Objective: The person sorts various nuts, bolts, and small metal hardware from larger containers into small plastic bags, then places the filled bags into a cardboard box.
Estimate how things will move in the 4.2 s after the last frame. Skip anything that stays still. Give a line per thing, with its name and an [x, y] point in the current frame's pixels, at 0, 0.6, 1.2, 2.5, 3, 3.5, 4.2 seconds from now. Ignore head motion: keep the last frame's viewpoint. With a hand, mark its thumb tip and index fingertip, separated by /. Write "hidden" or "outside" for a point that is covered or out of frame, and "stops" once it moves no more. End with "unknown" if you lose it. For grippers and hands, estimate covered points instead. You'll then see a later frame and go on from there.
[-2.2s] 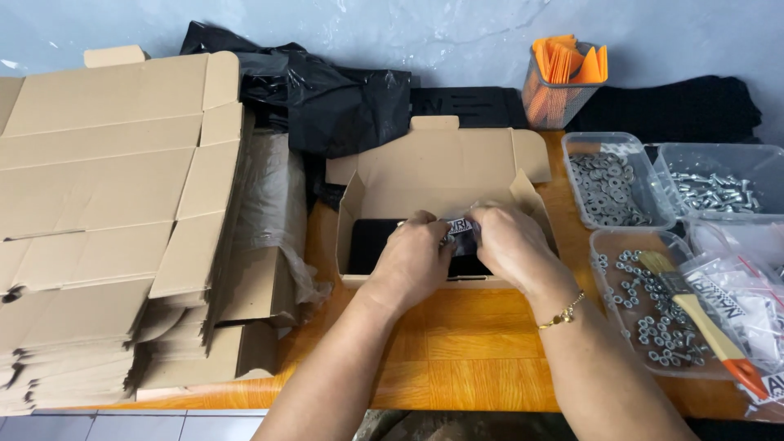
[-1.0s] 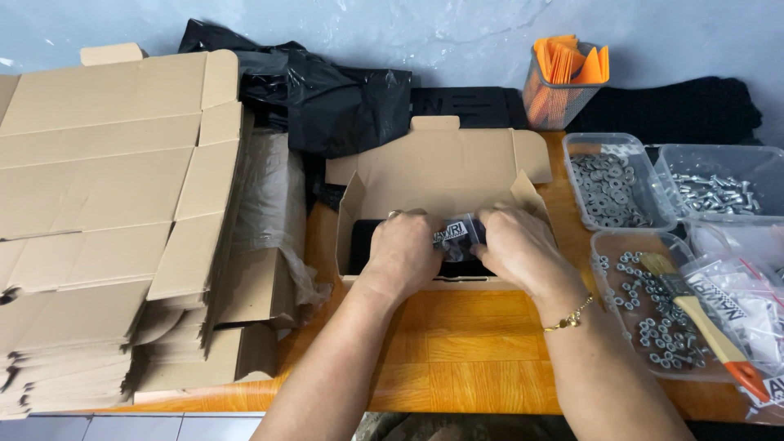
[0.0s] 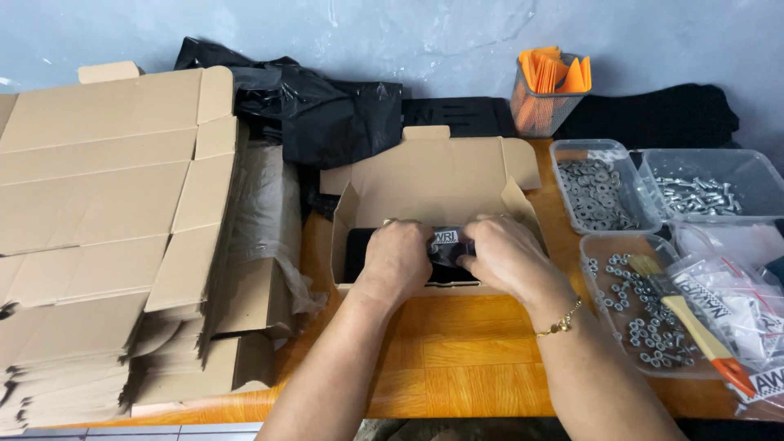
left hand: [418, 256]/[427, 250] [454, 246]/[450, 253] [427, 249]/[425, 242] [419, 265]/[423, 243] [433, 256]/[429, 236] [433, 251]/[429, 238] [435, 237]/[427, 221]
right hand: [463, 262]/[467, 250] [452, 248]/[453, 246] [465, 233]/[461, 229] [459, 268]/[457, 248] [458, 267]/[458, 250] [454, 250]/[453, 249] [531, 258]/[526, 247]

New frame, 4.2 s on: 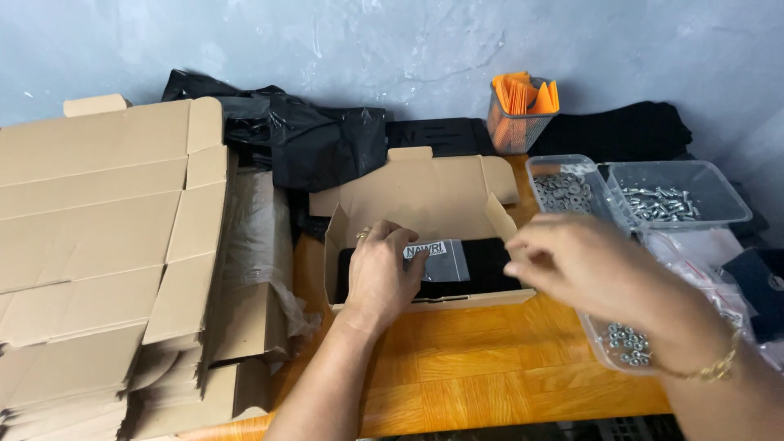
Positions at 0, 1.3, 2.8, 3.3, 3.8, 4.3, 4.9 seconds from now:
orange plastic scraper: hidden [551, 96] [446, 279] [441, 281] [441, 280] stops
left hand: [422, 253]/[414, 237] [425, 258]/[415, 248] [399, 279]/[403, 272] [399, 282]/[398, 274] [401, 284]/[395, 277] [414, 288]/[394, 278] [416, 289]/[398, 277]
right hand: [512, 269]/[508, 259] [560, 62]/[572, 66] [475, 270]/[467, 257] [464, 277]/[461, 262] [465, 275]/[462, 263] [471, 306]/[456, 274] [451, 307]/[465, 310]

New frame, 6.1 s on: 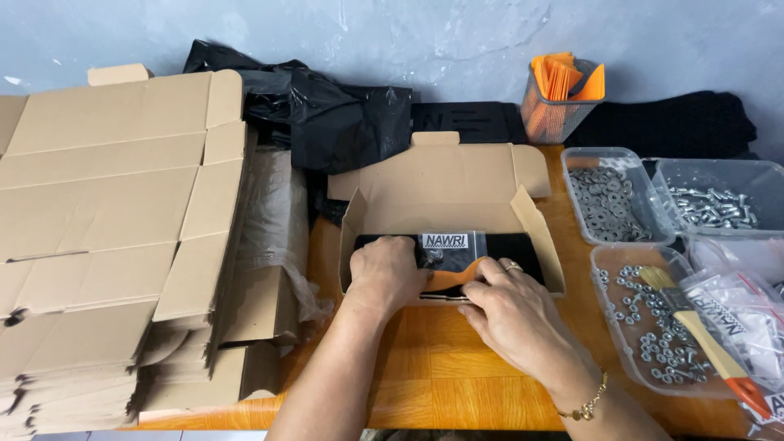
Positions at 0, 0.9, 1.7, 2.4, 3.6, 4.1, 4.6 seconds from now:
orange plastic scraper: [452, 278] [451, 280] [450, 280] [451, 279] [466, 297] stops
left hand: [428, 273]/[411, 265] [442, 277]/[410, 261] [435, 276]/[409, 263] [430, 266]/[418, 253] [439, 242]/[432, 232] [433, 230]/[426, 219] [442, 246]/[429, 231]
right hand: [464, 306]/[478, 306] [459, 308]/[470, 300] [460, 308]/[467, 299] [458, 308]/[465, 299] [498, 339]/[491, 300] [493, 279]/[504, 265] [475, 248]/[485, 236]

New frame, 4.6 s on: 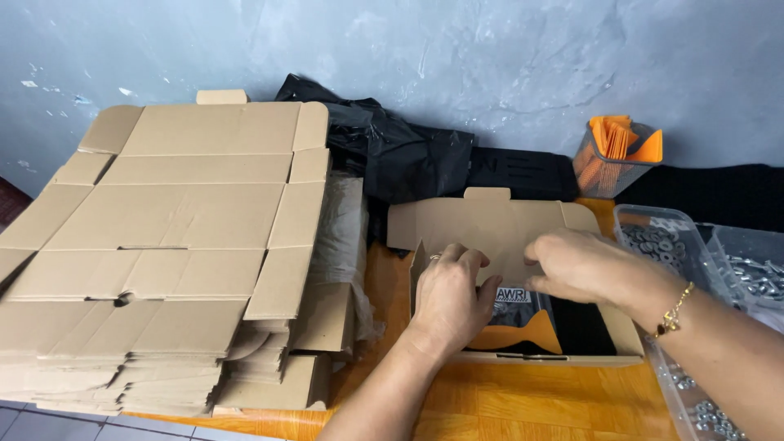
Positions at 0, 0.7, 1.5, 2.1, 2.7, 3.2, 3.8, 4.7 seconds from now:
black plastic mailer bag: [419, 160] [419, 160] [394, 162] [398, 161] [427, 121] [514, 258] [516, 255] [518, 251]
left hand: [496, 282]/[484, 267] [492, 298]/[476, 276] [490, 279]/[473, 260] [486, 273]/[474, 260] [478, 255]/[469, 245] [460, 225]/[474, 226] [458, 234]/[460, 241] [448, 230]/[444, 241]
right hand: [527, 289]/[536, 278] [471, 191]/[471, 180] [391, 145]/[391, 122] [389, 178]/[393, 133] [455, 92]/[453, 91] [543, 242]/[542, 246] [622, 250]/[667, 187] [600, 253]/[583, 267]

